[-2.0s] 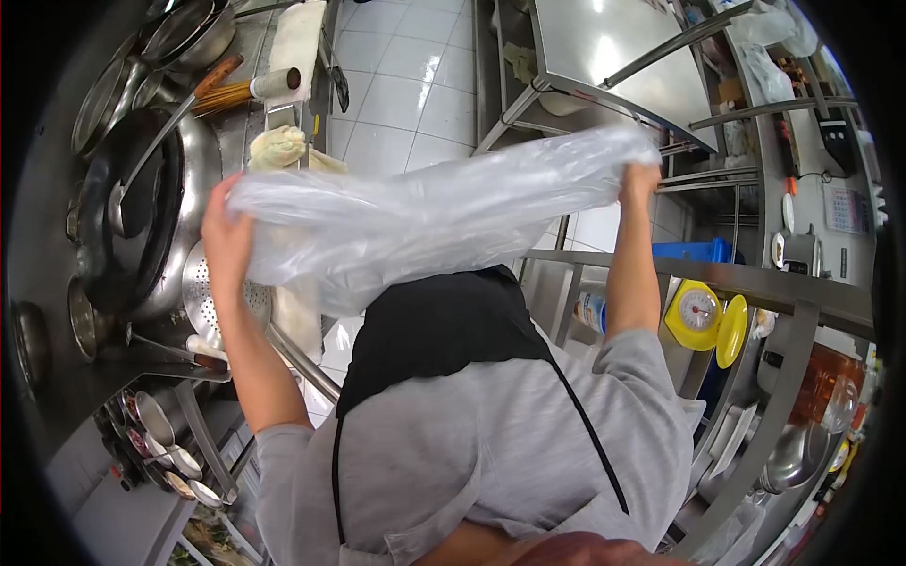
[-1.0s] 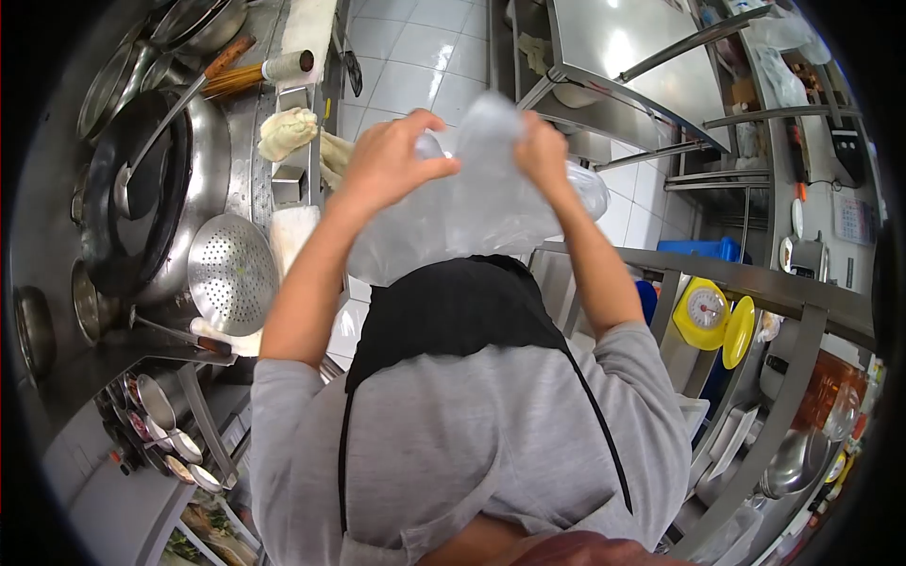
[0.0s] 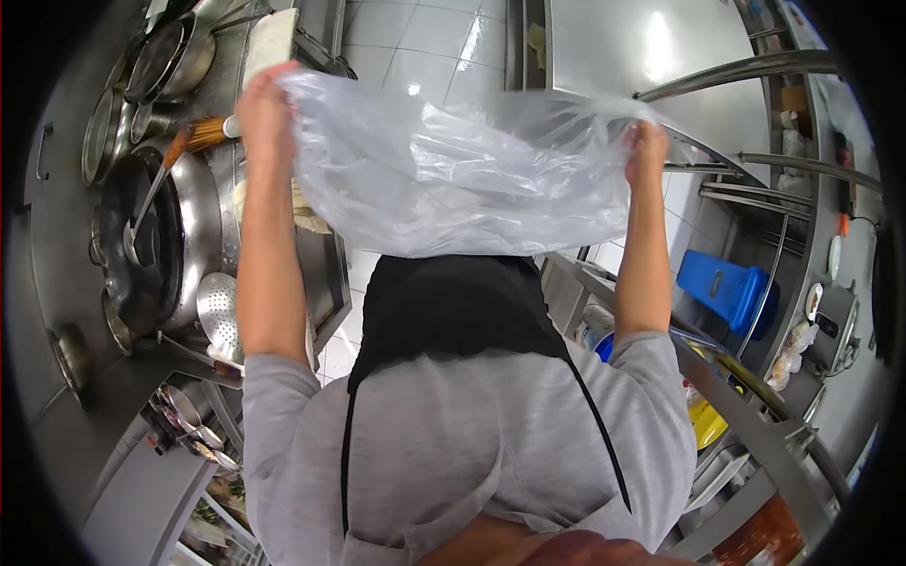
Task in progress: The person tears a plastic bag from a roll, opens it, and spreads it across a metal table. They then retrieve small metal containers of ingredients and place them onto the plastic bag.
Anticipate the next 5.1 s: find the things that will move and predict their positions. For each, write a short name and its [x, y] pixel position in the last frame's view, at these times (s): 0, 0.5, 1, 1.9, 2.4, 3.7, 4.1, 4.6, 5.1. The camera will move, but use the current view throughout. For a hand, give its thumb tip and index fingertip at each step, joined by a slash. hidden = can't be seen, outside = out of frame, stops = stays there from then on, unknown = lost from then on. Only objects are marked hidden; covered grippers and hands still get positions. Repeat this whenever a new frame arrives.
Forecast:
large clear plastic bag: [456, 173] [467, 189] [509, 178] [483, 129] [506, 119] [509, 111] [497, 110] [515, 95] [487, 133]
left hand: [285, 97]/[296, 72] [344, 98]/[336, 94] [398, 50]/[406, 51] [329, 39]/[339, 29] [338, 34]/[348, 40] [343, 39]/[352, 34] [299, 18]/outside [329, 47]/[327, 36] [298, 15]/outside
right hand: [632, 126]/[629, 122] [613, 234]/[627, 231] [614, 271]/[647, 260] [600, 243]/[588, 280] [607, 230]/[595, 230] [633, 220]/[617, 227] [681, 235]/[697, 219] [608, 196]/[595, 214] [689, 236]/[704, 221]

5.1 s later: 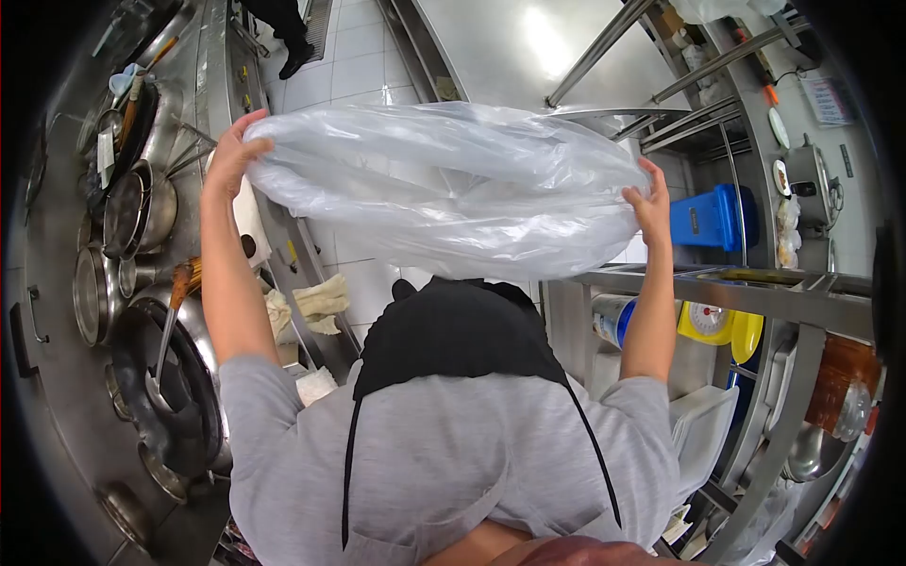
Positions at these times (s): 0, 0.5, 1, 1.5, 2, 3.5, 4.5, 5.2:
large clear plastic bag: [446, 187] [461, 169] [456, 222] [394, 325] [413, 434] [476, 464] [447, 484] [437, 486]
steel cart with seasoning pots: hidden [242, 544] [242, 544] [242, 544] [242, 544] [293, 549] [337, 551] [326, 535]
left hand: [253, 140]/[259, 119] [279, 178]/[278, 169] [304, 252]/[313, 234] [459, 350]/[432, 332] [445, 438]/[441, 436] [493, 453]/[497, 449] [473, 473]/[477, 473] [461, 480]/[463, 479]
right hand: [642, 190]/[648, 170] [600, 193]/[593, 184] [611, 185]/[603, 188] [457, 327]/[461, 319] [386, 475]/[384, 464] [325, 538]/[320, 540] [393, 535]/[388, 535] [331, 562]/[328, 558]

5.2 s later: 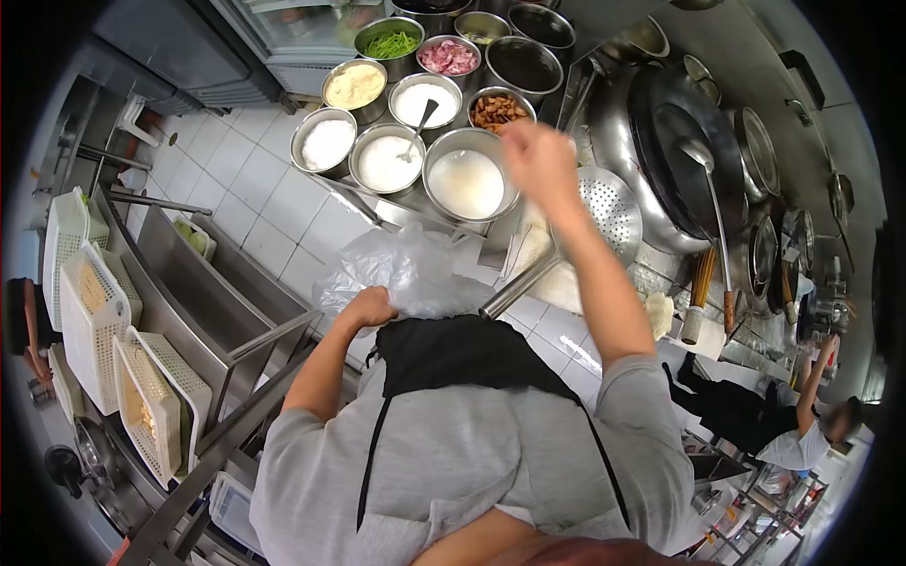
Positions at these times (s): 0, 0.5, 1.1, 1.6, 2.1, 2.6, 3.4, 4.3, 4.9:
large clear plastic bag: [396, 276] [397, 269] [293, 245] [419, 168] [720, 348] [752, 412] [685, 537] [657, 508] [655, 512]
metal container of brown fried pieces: [500, 115] [503, 122] [535, 126] [678, 263] [680, 474] [616, 541] [646, 561] [640, 553] [678, 563]
left hand: [394, 314]/[382, 306] [370, 314]/[364, 302] [210, 319]/[216, 284] [467, 175]/[483, 144] [756, 338]/[763, 330] [794, 411]/[796, 412] [696, 553]/[695, 552] [658, 512]/[658, 510] [659, 509]/[654, 511]
right hand: [507, 144]/[507, 141] [522, 135]/[527, 143] [556, 142]/[556, 155] [666, 268]/[663, 282] [666, 485]/[660, 487] [613, 544]/[611, 539] [661, 533]/[656, 535] [602, 557]/[596, 556] outside/[613, 565]

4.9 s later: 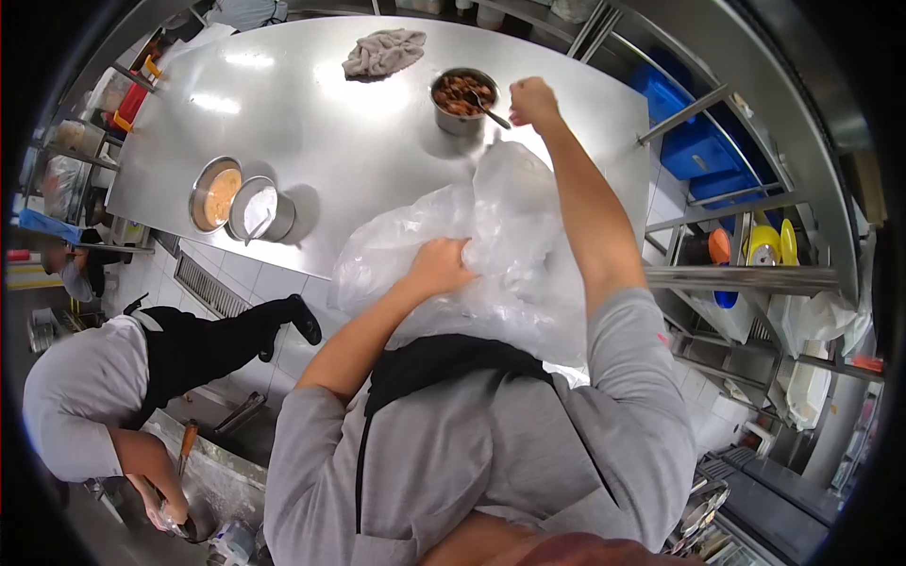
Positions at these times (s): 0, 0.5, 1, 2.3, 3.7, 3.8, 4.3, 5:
large clear plastic bag: [474, 255] [501, 236] [483, 223] [505, 241] [495, 224] [493, 218] [491, 238] [480, 218]
left hand: [480, 272]/[468, 250] [488, 201]/[468, 188] [330, 197]/[310, 183] [468, 248]/[479, 228] [407, 147]/[400, 124] [391, 154]/[394, 133] [394, 153]/[395, 125] [437, 232]/[454, 184]
right hand: [515, 90]/[515, 99] [562, 258]/[560, 225] [630, 229]/[636, 219] [530, 291]/[535, 268] [595, 176]/[604, 146] [597, 183]/[600, 161] [586, 168]/[603, 168] [518, 173]/[523, 161]

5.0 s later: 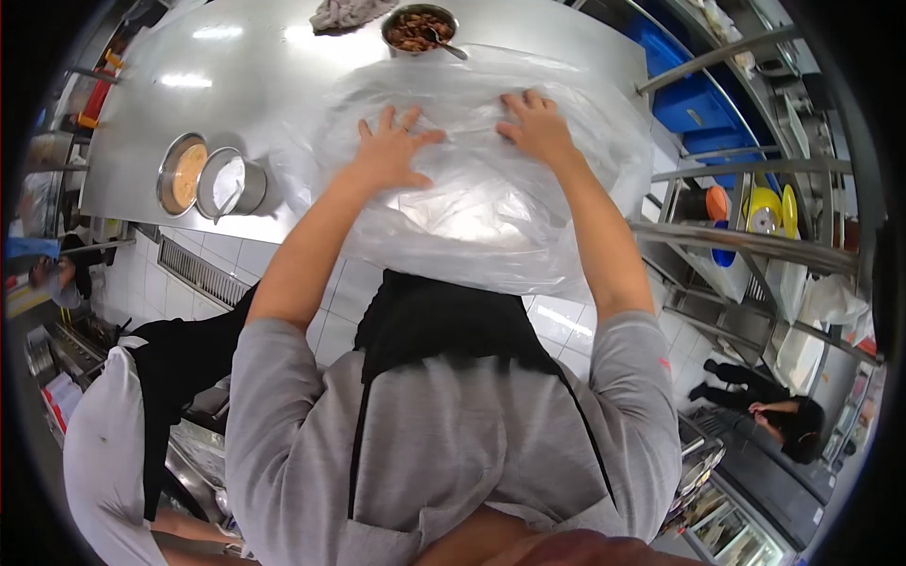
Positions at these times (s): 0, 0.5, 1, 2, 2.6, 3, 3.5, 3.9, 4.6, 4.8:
large clear plastic bag: [467, 170] [446, 170] [455, 177] [468, 149] stops
metal container of brown fried pieces: [420, 34] [415, 33] [466, 9] [537, 76] stops
metal container of white powder: [231, 185] [231, 185] [231, 185] [231, 185] [198, 192] [352, 89] [392, 61] [388, 58] [374, 44] [374, 44]
left hand: [421, 187]/[437, 135] [422, 206]/[435, 136] [435, 177]/[456, 136] [191, 217]/[195, 225] [175, 218]/[185, 223] [300, 98]/[304, 113] [361, 63]/[358, 73] [354, 60]/[350, 68] [415, 86]/[411, 74] [451, 132]/[447, 88]
right hand: [508, 121]/[513, 108] [456, 25]/[458, 32] [510, 12]/[515, 19] [523, 169]/[528, 172] [382, 249]/[353, 187] [351, 238]/[333, 178] [368, 257]/[352, 200] [572, 124]/[583, 112] [563, 87]/[563, 100] [571, 87]/[571, 96]

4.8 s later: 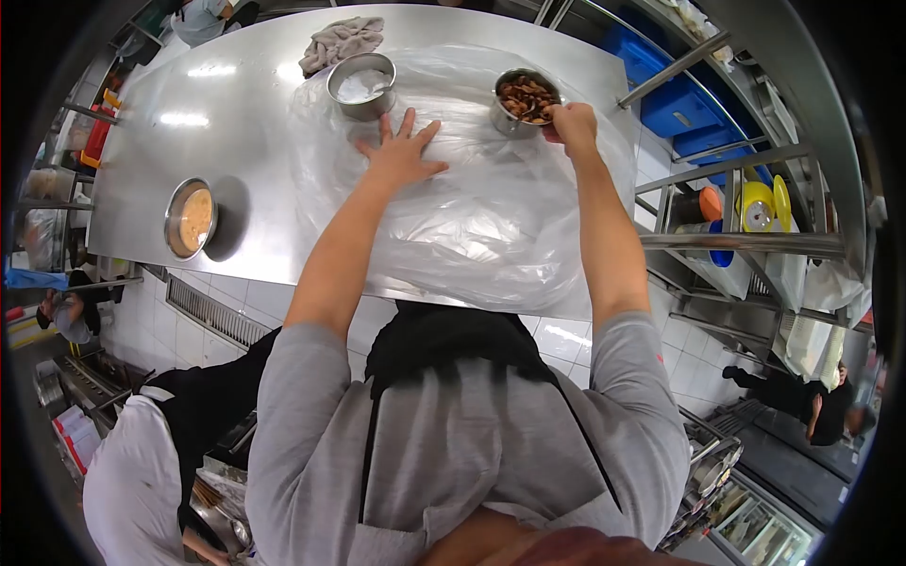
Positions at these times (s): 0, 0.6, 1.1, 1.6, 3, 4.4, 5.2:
metal container of brown fried pieces: [525, 102] [500, 97] [500, 97] [500, 97] [495, 116] [490, 103] [497, 104]
metal container of white powder: [362, 86] [362, 86] [358, 92] [380, 92] [382, 94] [390, 135] [378, 106]
left hand: [443, 168]/[435, 124] [373, 141]/[347, 114] [359, 168]/[326, 109] [357, 160]/[324, 112] [461, 225]/[478, 178] [394, 200]/[349, 150] [438, 153]/[437, 148]
right hand: [553, 111]/[554, 119] [423, 80]/[436, 86] [388, 80]/[389, 90] [408, 94]/[410, 106] [522, 124]/[523, 129] [414, 132]/[408, 145] [527, 111]/[528, 120]

